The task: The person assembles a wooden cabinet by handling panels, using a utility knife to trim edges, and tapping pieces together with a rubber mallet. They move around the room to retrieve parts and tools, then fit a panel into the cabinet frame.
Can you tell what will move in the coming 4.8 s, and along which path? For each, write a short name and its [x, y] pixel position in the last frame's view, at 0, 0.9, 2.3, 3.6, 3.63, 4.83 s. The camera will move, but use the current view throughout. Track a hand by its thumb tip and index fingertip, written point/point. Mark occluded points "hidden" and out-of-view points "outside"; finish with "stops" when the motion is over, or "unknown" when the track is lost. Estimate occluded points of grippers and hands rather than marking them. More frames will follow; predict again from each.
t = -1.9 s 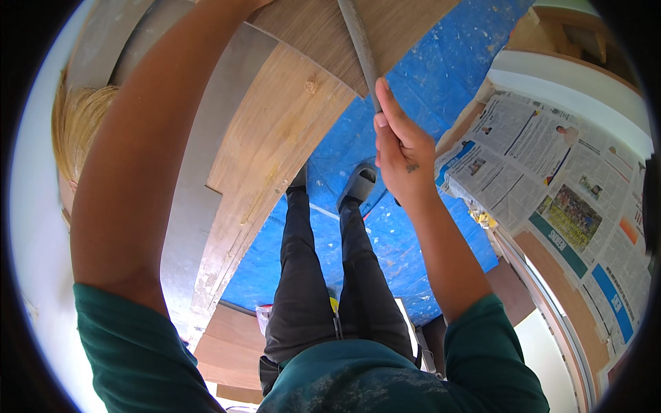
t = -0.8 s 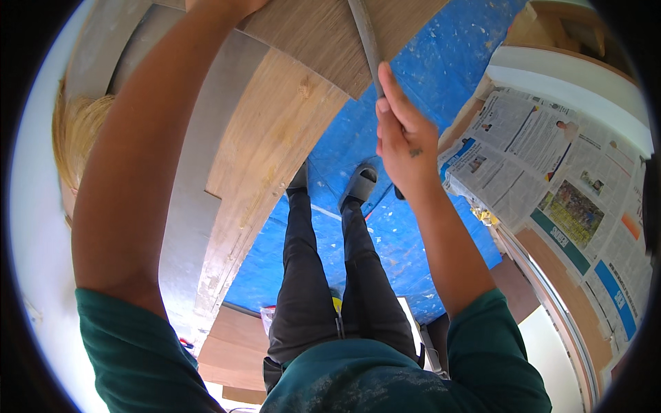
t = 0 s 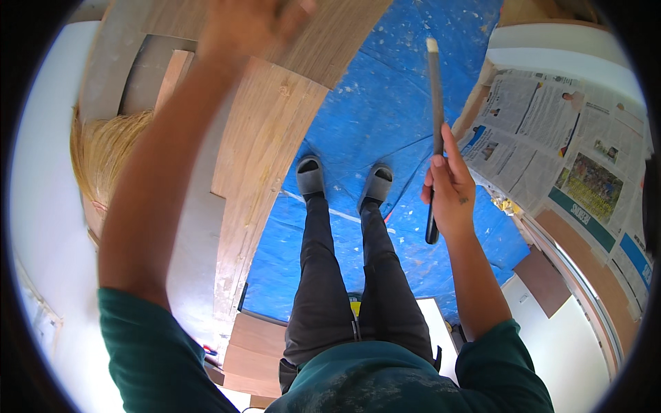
metal hand file with black handle: [438, 134] [429, 171] [368, 116] [373, 90] [373, 95] [361, 104]
brown wood-grain laminate sheet: [305, 29] outside [279, 19] [284, 29] stops
left hand: [309, 4]/outside [345, 73]/[319, 24] outside stops
right hand: [436, 157]/[442, 128] [425, 193]/[430, 170] [374, 149]/[377, 118] [380, 133]/[379, 92] [381, 142]/[377, 99] [373, 143]/[365, 101]

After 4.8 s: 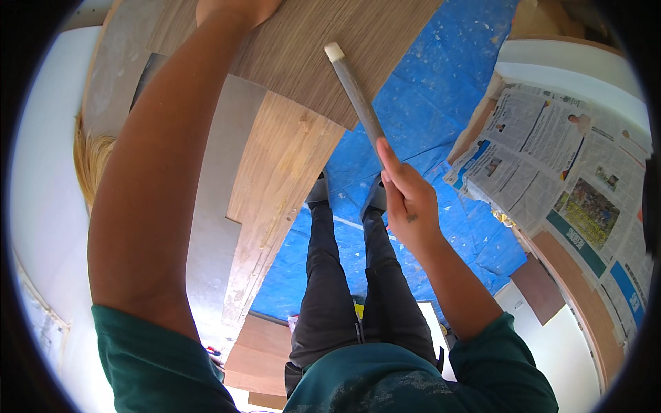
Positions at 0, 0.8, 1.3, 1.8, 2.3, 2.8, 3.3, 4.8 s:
metal hand file with black handle: [378, 139] [375, 141] [375, 116] [386, 87] [378, 101] [374, 126] [389, 90] [454, 197]
brown wood-grain laminate sheet: [302, 46] hidden hidden hidden hidden hidden [303, 40] [312, 3]
right hand: [386, 176]/[383, 140] [383, 171]/[381, 133] [382, 152]/[383, 114] [386, 131]/[385, 86] [376, 144]/[374, 101] [378, 160]/[378, 120] [388, 129]/[393, 84] [450, 220]/[451, 197]

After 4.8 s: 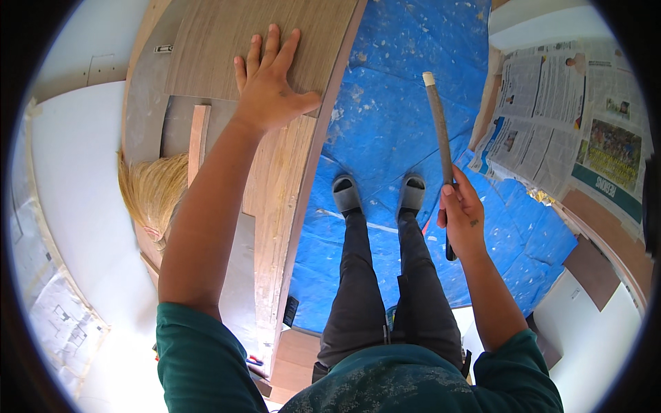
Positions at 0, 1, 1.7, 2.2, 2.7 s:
metal hand file with black handle: [446, 163] [431, 158] [432, 161] [443, 149] [368, 121]
brown wood-grain laminate sheet: [263, 36] [259, 37] [262, 35] [272, 10] hidden
left hand: [307, 94]/[297, 31] [312, 93]/[297, 30] [334, 82]/[301, 32] [317, 29]/outside unknown
right hand: [445, 186]/[446, 165] [431, 181]/[430, 161] [432, 184]/[433, 165] [439, 167]/[438, 157] [379, 145]/[366, 110]

